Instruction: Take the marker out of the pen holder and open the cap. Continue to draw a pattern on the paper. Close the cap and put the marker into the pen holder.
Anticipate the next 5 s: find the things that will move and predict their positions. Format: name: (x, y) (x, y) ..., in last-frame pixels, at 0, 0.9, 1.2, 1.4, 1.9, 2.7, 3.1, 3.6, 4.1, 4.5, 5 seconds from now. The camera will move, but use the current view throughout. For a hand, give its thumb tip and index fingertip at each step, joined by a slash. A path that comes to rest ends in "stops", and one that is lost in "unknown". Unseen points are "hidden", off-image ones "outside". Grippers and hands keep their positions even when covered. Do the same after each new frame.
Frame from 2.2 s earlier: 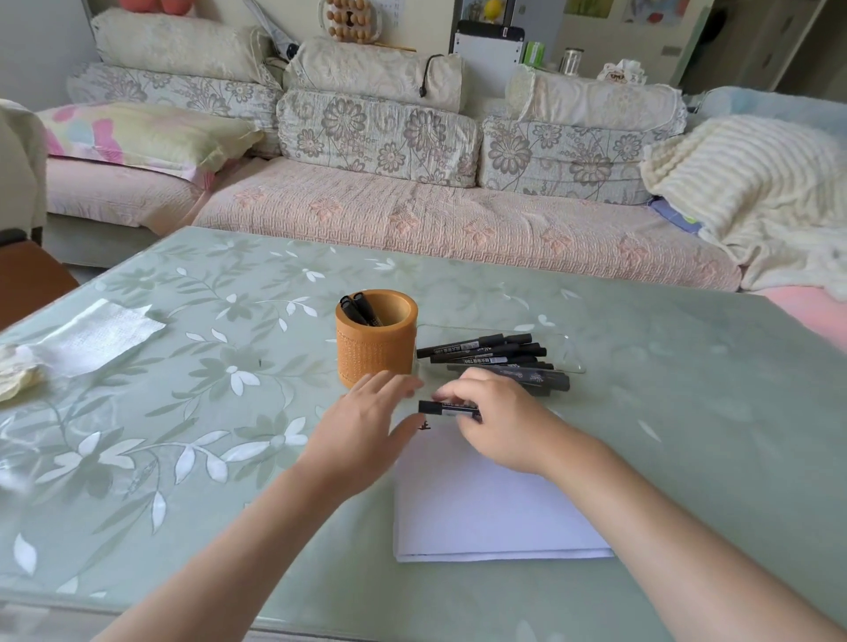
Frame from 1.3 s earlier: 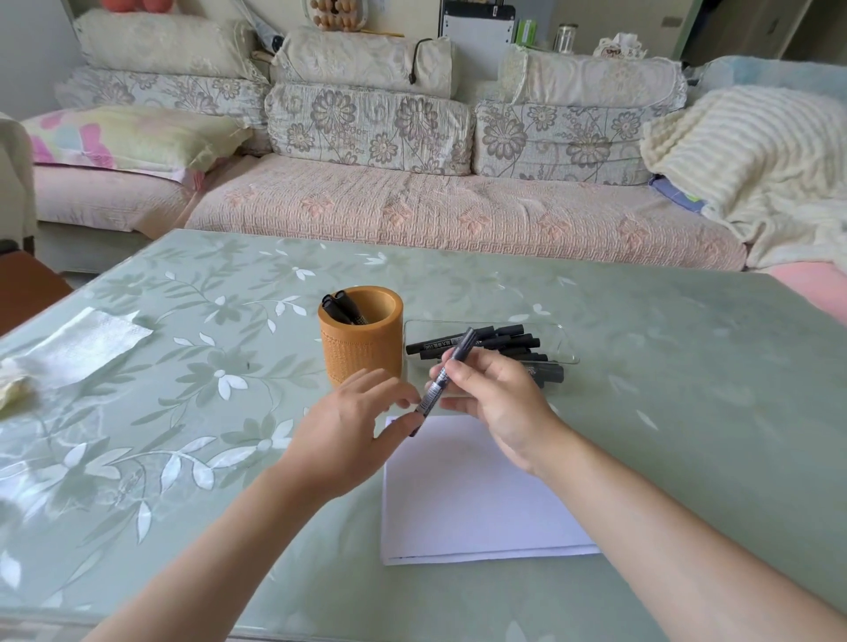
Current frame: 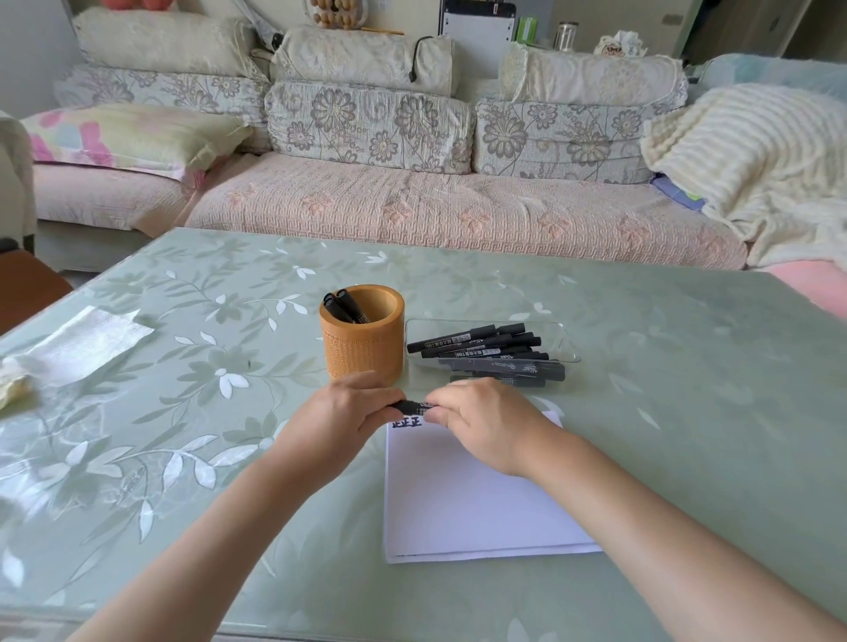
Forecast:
black marker: (426, 408) (455, 408) (467, 405) (469, 395) (475, 409) (474, 418) (476, 413) (485, 407) (457, 397) (435, 388) (446, 389)
black marker cap: (404, 406) (376, 408) (374, 405) (373, 403) (374, 402) (375, 402) (375, 401) (374, 401) (377, 406) (375, 407) (383, 397)
left hand: (400, 405)/(403, 411) (374, 402)/(374, 392) (406, 444)/(407, 444) (410, 468)/(412, 456) (414, 470)/(414, 449) (415, 470)/(413, 448) (415, 470)/(414, 447) (415, 469)/(414, 447) (374, 415)/(383, 405) (371, 410)/(374, 394) (373, 405)/(385, 391)
right hand: (423, 405)/(437, 420) (484, 408)/(423, 402) (440, 414)/(438, 409) (443, 405)/(434, 390) (435, 417)/(451, 416) (436, 424)/(456, 424) (434, 420)/(455, 421) (444, 418)/(461, 414) (447, 394)/(419, 374) (447, 399)/(444, 402) (444, 395)/(433, 385)

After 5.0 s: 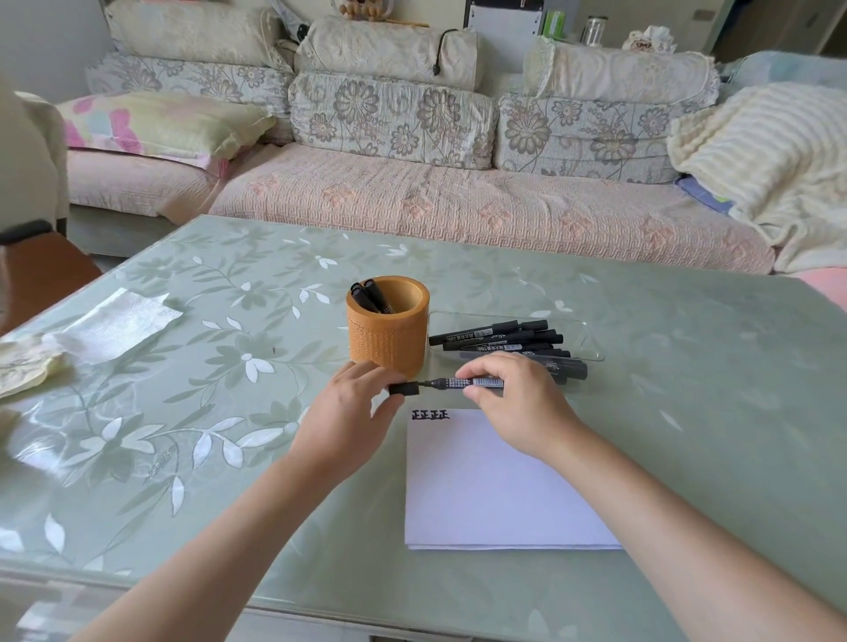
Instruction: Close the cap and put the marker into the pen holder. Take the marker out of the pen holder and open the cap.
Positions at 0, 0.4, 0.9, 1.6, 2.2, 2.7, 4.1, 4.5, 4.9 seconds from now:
black marker: (467, 383) (455, 392) (439, 399) (452, 292) (393, 290) (376, 285) stops
black marker cap: (404, 388) (417, 396) (410, 400) (439, 264) (387, 275) (364, 268) stops
black marker: (474, 334) (474, 334) (474, 334) hidden hidden (462, 334) (488, 367) (481, 389) (469, 399)
black marker cap: hidden hidden hidden hidden hidden hidden (505, 335) (455, 381) (444, 396)
left hand: (397, 394)/(409, 381) (411, 396)/(421, 389) (407, 398)/(413, 398) (428, 425)/(420, 386) (432, 437)/(425, 391) (433, 433)/(425, 393) (477, 410)/(464, 414) (450, 388)/(463, 356) (441, 399)/(448, 396)
right hand: (467, 387)/(457, 377) (453, 406)/(446, 380) (435, 404)/(432, 402) (449, 295)/(446, 290) (408, 290)/(402, 278) (487, 327)/(468, 323) (484, 355)/(476, 365) (470, 389)/(472, 406) (470, 399)/(470, 406)

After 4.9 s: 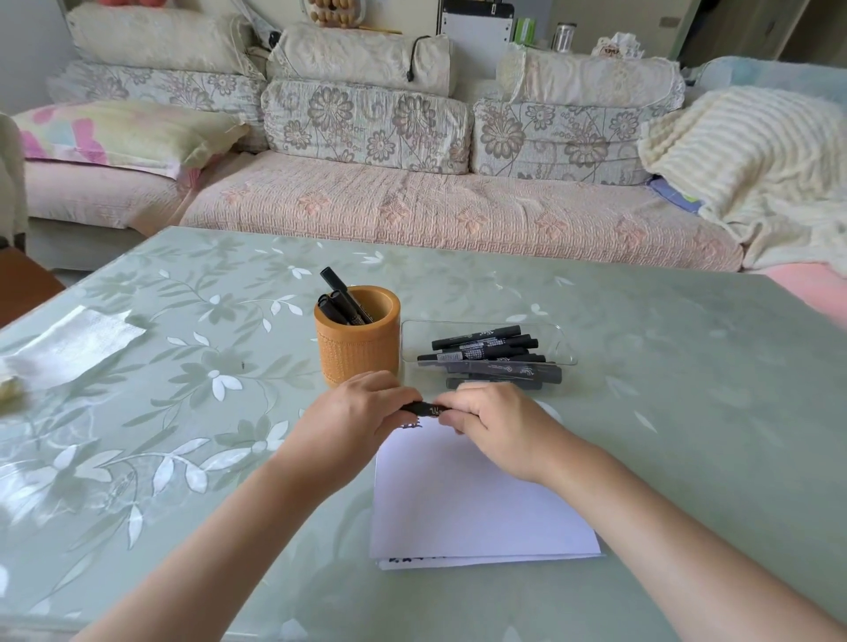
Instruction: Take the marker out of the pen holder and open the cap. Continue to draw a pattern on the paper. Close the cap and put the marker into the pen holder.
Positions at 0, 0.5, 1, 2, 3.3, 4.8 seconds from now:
black marker: (439, 410) (430, 410) (453, 383) (474, 415) (471, 425) (420, 406)
black marker cap: (416, 408) (401, 405) (361, 415) (357, 416) (358, 417) (364, 413)
left hand: (412, 412)/(420, 408) (400, 405)/(405, 404) (372, 413)/(368, 406) (422, 500)/(419, 466) (419, 491)/(419, 465) (361, 417)/(367, 407)
right hand: (442, 410)/(443, 417) (442, 404)/(441, 411) (468, 393)/(437, 382) (436, 421)/(452, 422) (430, 431)/(451, 431) (430, 421)/(425, 396)

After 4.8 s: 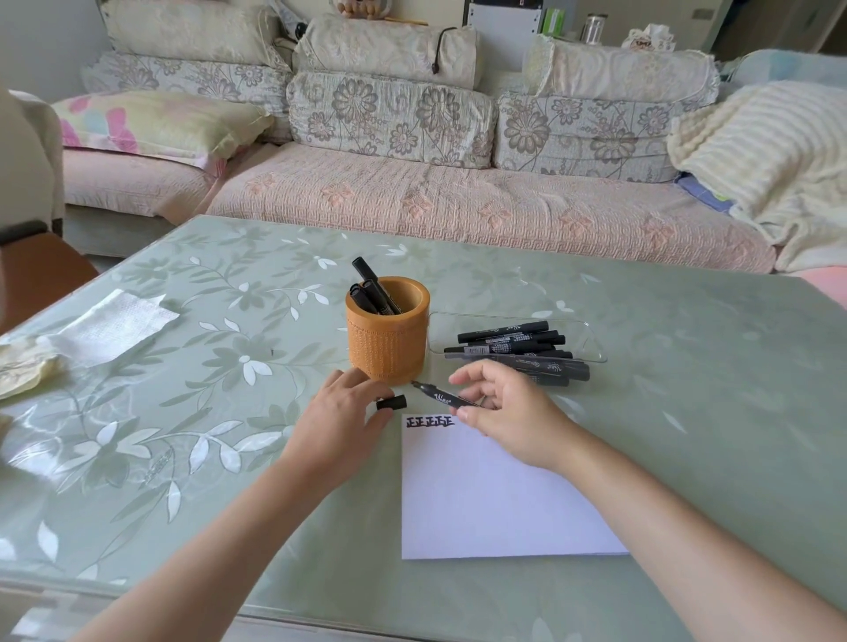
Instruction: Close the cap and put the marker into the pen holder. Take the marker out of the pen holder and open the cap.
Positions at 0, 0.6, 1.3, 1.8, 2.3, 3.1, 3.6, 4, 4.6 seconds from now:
black marker: (447, 397) (453, 403) (456, 372) (438, 255) (392, 279) hidden hidden hidden (372, 288)
black marker cap: (392, 402) (410, 401) (422, 368) (441, 215) (387, 263) hidden hidden hidden (369, 276)
black marker: (490, 349) (490, 349) (490, 349) (490, 349) (490, 349) (490, 349) (477, 348) (468, 334) (508, 368)
black marker cap: hidden hidden hidden hidden hidden hidden (453, 347) (442, 329) (551, 371)
left hand: (389, 407)/(395, 396) (405, 403)/(413, 396) (425, 364)/(431, 369) (358, 288)/(334, 251) (366, 295)/(364, 248) (385, 290)/(396, 265) (381, 278)/(394, 244) (405, 290)/(414, 266) (472, 376)/(478, 365)
right hand: (458, 412)/(454, 388) (460, 409)/(444, 396) (454, 379)/(447, 386) (436, 248)/(434, 242) (388, 285)/(397, 281) (472, 302)/(458, 301) (475, 346)/(470, 341) (472, 325)/(463, 330) (508, 384)/(513, 367)

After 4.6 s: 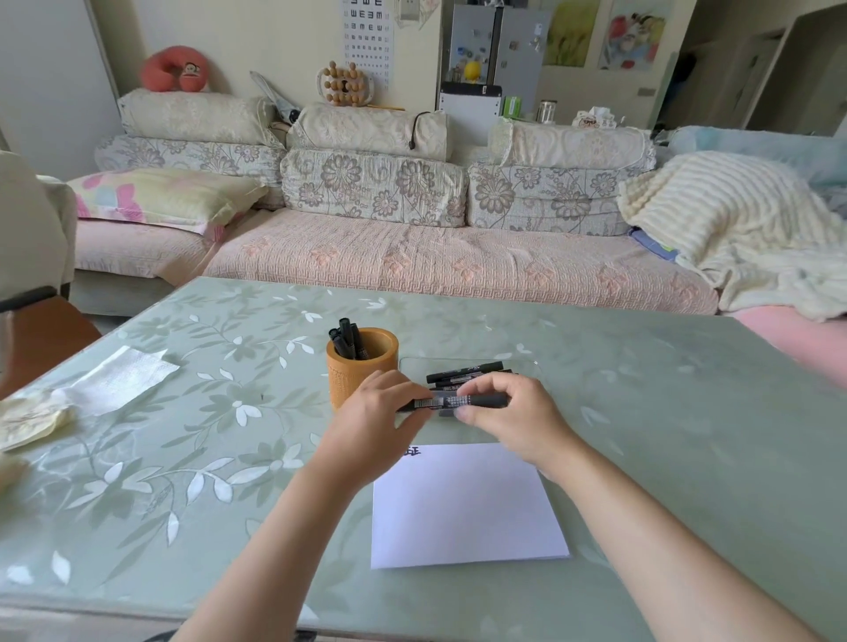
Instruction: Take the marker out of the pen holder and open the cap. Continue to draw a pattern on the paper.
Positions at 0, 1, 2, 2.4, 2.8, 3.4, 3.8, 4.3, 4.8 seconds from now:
black marker: (458, 400) (448, 443) (423, 441) (442, 417) (450, 414) (465, 435) (471, 441) stops
black marker cap: (491, 400) (432, 440) (402, 439) (352, 440) (361, 435) stops
left hand: (428, 407)/(434, 397) (428, 445)/(435, 438) (405, 435)/(405, 441) (359, 438)/(364, 434) (362, 436)/(372, 419) (415, 495)/(416, 476) stops
right hand: (458, 412)/(460, 398) (449, 440)/(444, 449) (429, 436)/(431, 447) (455, 419)/(438, 403) (451, 423)/(431, 423) (440, 437)/(435, 428) (432, 445)/(447, 446) stops

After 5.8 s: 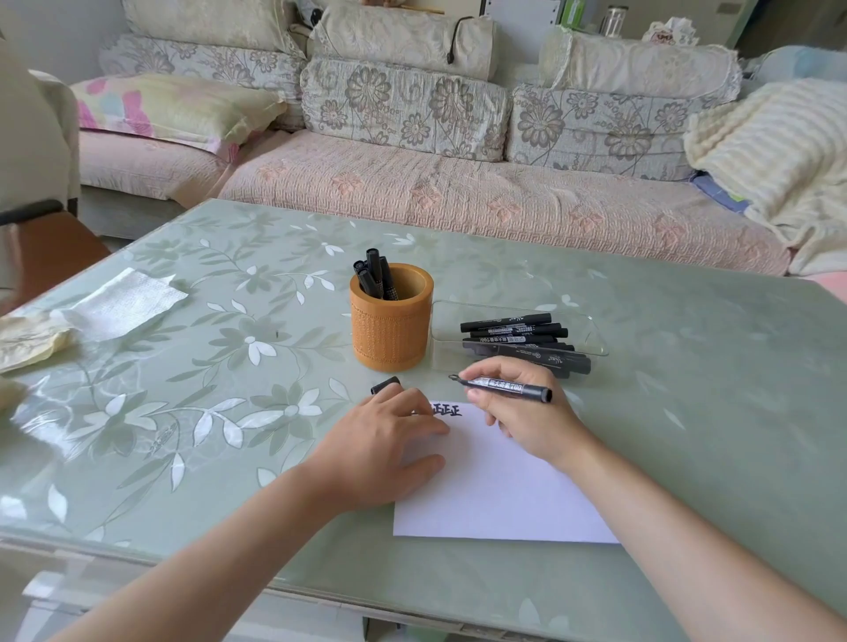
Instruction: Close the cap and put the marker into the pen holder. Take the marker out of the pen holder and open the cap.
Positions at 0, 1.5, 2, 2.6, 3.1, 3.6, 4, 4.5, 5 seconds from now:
black marker: (503, 387) (460, 395) (458, 389) (468, 356) (412, 252) (406, 278) hidden hidden hidden
black marker cap: (385, 385) (419, 392) (432, 384) (448, 344) (420, 220) (407, 268) hidden hidden hidden
left hand: (442, 458)/(448, 429) (419, 392)/(431, 387) (430, 382)/(432, 389) (395, 331)/(403, 319) (377, 283)/(362, 244) (386, 264)/(395, 231) (375, 265)/(390, 254) (413, 290)/(422, 282) (441, 428)/(441, 386)
right hand: (471, 391)/(464, 381) (462, 404)/(453, 390) (454, 392)/(453, 396) (472, 360)/(454, 350) (411, 245)/(416, 242) (410, 282)/(397, 264) (449, 282)/(432, 281) (511, 323)/(496, 313) (484, 339)/(476, 334)

